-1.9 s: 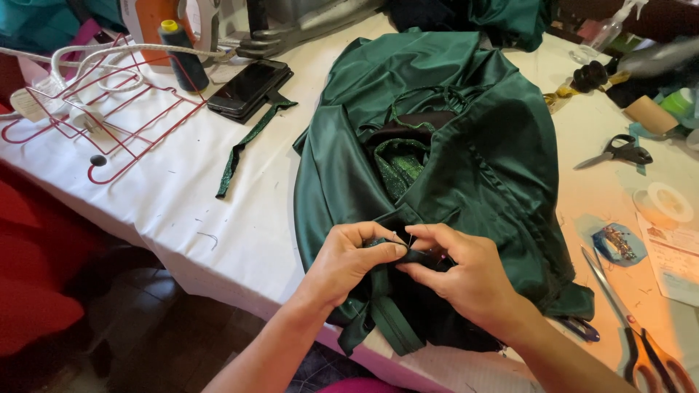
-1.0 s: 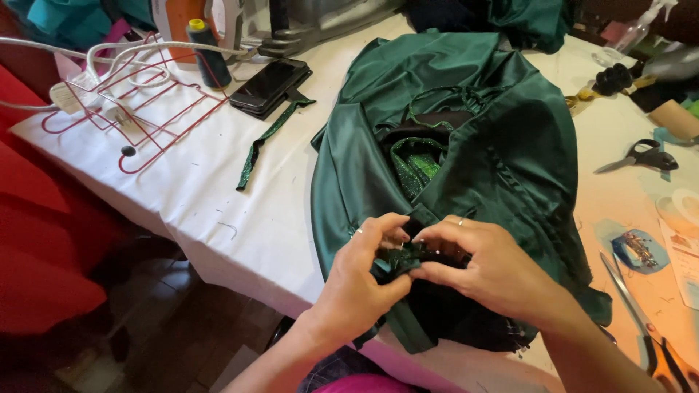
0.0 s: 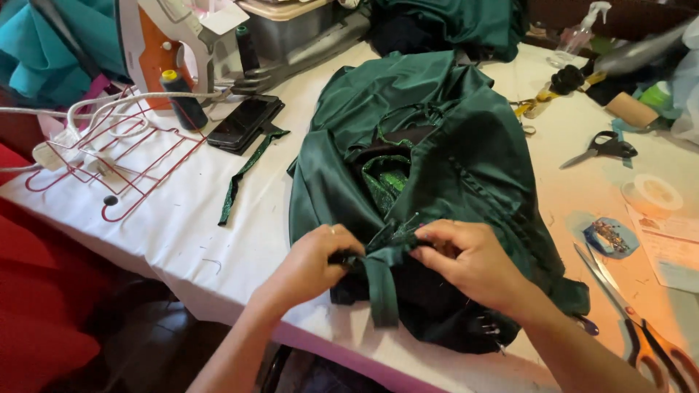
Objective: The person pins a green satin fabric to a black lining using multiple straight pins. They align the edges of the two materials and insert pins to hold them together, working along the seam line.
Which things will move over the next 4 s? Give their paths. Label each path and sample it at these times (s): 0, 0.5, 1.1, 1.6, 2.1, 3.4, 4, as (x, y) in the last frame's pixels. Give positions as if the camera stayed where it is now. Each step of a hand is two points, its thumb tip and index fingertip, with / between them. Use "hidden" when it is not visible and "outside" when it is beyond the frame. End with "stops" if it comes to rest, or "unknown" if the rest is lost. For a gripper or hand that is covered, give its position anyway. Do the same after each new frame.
left hand: (345, 268)/(359, 253) (412, 303)/(383, 265) (362, 268)/(379, 259) (367, 253)/(365, 251) (367, 258)/(360, 255) (360, 253)/(347, 249) (367, 274)/(354, 223)
right hand: (417, 253)/(414, 242) (406, 262)/(403, 247) (396, 265)/(396, 249) (394, 266)/(386, 254) (391, 274)/(378, 264) (371, 258)/(372, 257) (370, 258)/(371, 262)

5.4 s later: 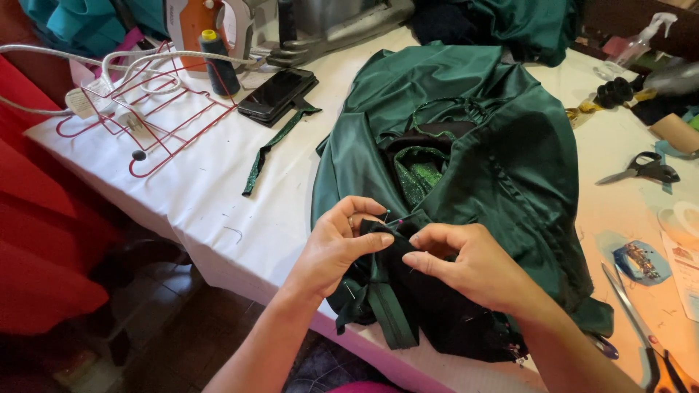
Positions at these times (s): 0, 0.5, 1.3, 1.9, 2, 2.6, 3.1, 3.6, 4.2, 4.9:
green satin garment with black lining: (453, 201) (440, 205) (456, 188) (459, 185) (471, 186) (464, 188) (456, 190) stops
left hand: (387, 240)/(378, 211) (368, 246)/(362, 218) (376, 234)/(375, 207) (383, 231)/(377, 206) (397, 231)/(388, 207) (396, 232)/(390, 208) (390, 236)/(385, 211) (390, 237)/(383, 213) (389, 239)/(376, 218) (387, 235)/(372, 213)
right hand: (410, 260)/(410, 252) (494, 234)/(484, 223) (671, 257)/(660, 265) (630, 265)/(639, 268) (630, 262)/(633, 250) (509, 233)/(514, 226) (411, 235)/(417, 233) (412, 237)/(417, 233) (404, 243)/(401, 239) (412, 229)/(408, 224)

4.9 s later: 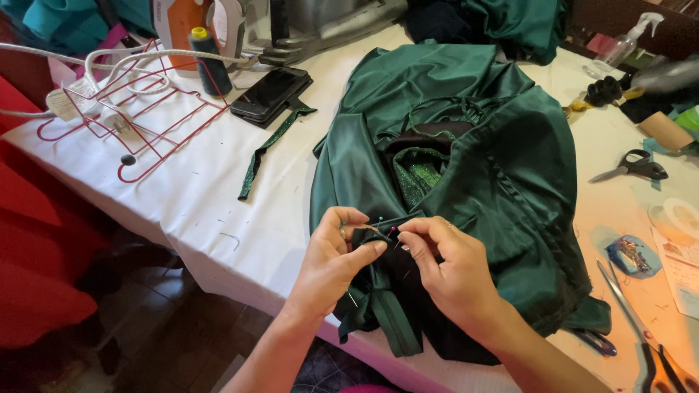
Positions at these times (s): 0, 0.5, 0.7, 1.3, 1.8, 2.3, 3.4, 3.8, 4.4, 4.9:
left hand: (382, 243)/(366, 221) (381, 242)/(364, 224) (381, 243)/(364, 223) (381, 242)/(363, 227) (385, 248)/(369, 232) (385, 246)/(374, 224) (436, 262)/(409, 251) (409, 236)/(405, 237) (401, 230)/(401, 228) (397, 231)/(398, 236)
right hand: (407, 237)/(402, 232) (384, 261)/(400, 228) (387, 262)/(402, 227) (392, 261)/(393, 239) (411, 262)/(403, 237) (405, 241)/(402, 244) (436, 221)/(436, 228) (427, 234)/(429, 226) (417, 265)/(417, 239) (416, 261)/(415, 245)

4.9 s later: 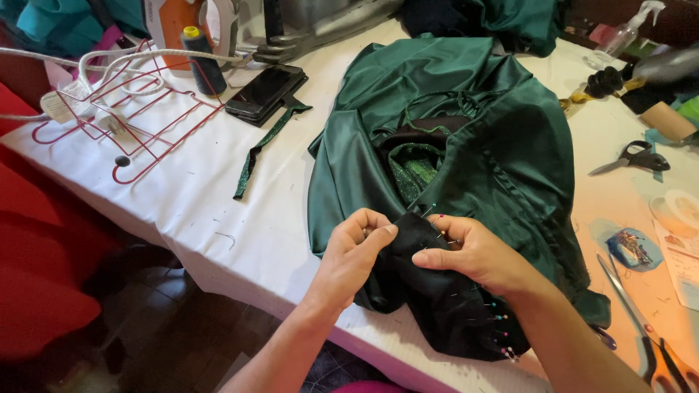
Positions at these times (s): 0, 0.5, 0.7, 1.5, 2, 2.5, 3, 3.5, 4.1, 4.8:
left hand: (391, 228)/(392, 232) (407, 241)/(395, 234) (406, 241)/(403, 239) (411, 250)/(410, 259) (399, 237)/(397, 237) (404, 249)/(400, 250) (399, 246)/(390, 249) (389, 242)/(376, 242) (386, 248)/(383, 224) (378, 248)/(382, 227)
right hand: (411, 258)/(410, 241) (417, 248)/(415, 231) (420, 249)/(421, 234) (423, 247)/(421, 225) (418, 249)/(419, 239) (410, 254)/(415, 253) (405, 260)/(410, 256) (402, 245)/(403, 236) (391, 241)/(394, 242) (392, 239)/(392, 236)

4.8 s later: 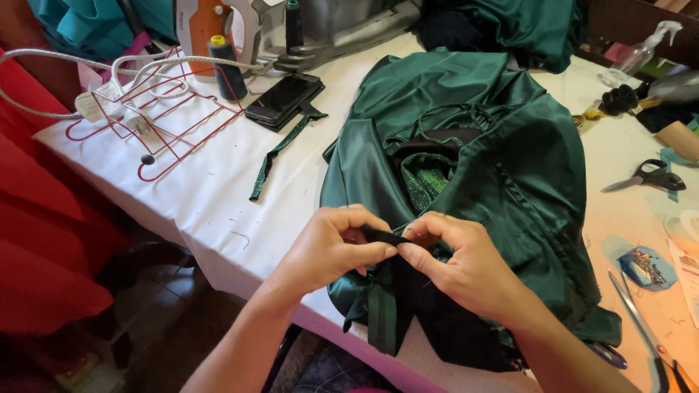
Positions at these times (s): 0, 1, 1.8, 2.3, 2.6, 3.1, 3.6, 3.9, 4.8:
green satin garment with black lining: (461, 206) (435, 201) (447, 194) (451, 195) (451, 197) (455, 197) (469, 198) (461, 199) (456, 201)
straight pin: hidden hidden hidden hidden hidden hidden hidden (401, 219) (388, 227)
left hand: (389, 254)/(394, 233) (356, 258)/(361, 255) (368, 252)/(374, 248) (375, 252)/(377, 247) (376, 252)/(376, 245) (378, 248)/(381, 244) (401, 244)/(387, 247) (394, 244)/(384, 246) (392, 244)/(377, 248)
right hand: (404, 245)/(404, 242) (437, 285)/(426, 252) (659, 244)/(682, 276) (656, 239)/(674, 259) (647, 245)/(660, 260) (680, 237)/(672, 237) (579, 195)/(592, 187) (424, 226)/(428, 217) (398, 231)/(400, 230)

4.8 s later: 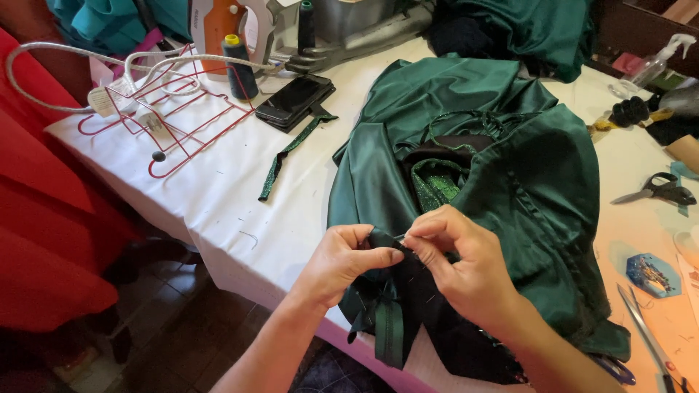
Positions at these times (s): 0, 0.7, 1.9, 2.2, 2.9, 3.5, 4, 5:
straight pin: (400, 237) (395, 247) (396, 238) (398, 236) (401, 243) (403, 246) (401, 252) (402, 270)
left hand: (402, 254)/(387, 257) (397, 251)/(361, 259) (384, 258)/(376, 257) (385, 259)/(377, 262) (379, 256)/(370, 264) (386, 260)/(378, 264) (392, 262)/(380, 267) (378, 258)/(387, 255)
right hand: (410, 241)/(412, 241) (403, 250)/(399, 248) (404, 229)/(402, 227) (406, 224)/(402, 224) (404, 224)/(403, 235) (407, 235)/(403, 237) (408, 244)/(409, 246) (393, 279)/(393, 236)

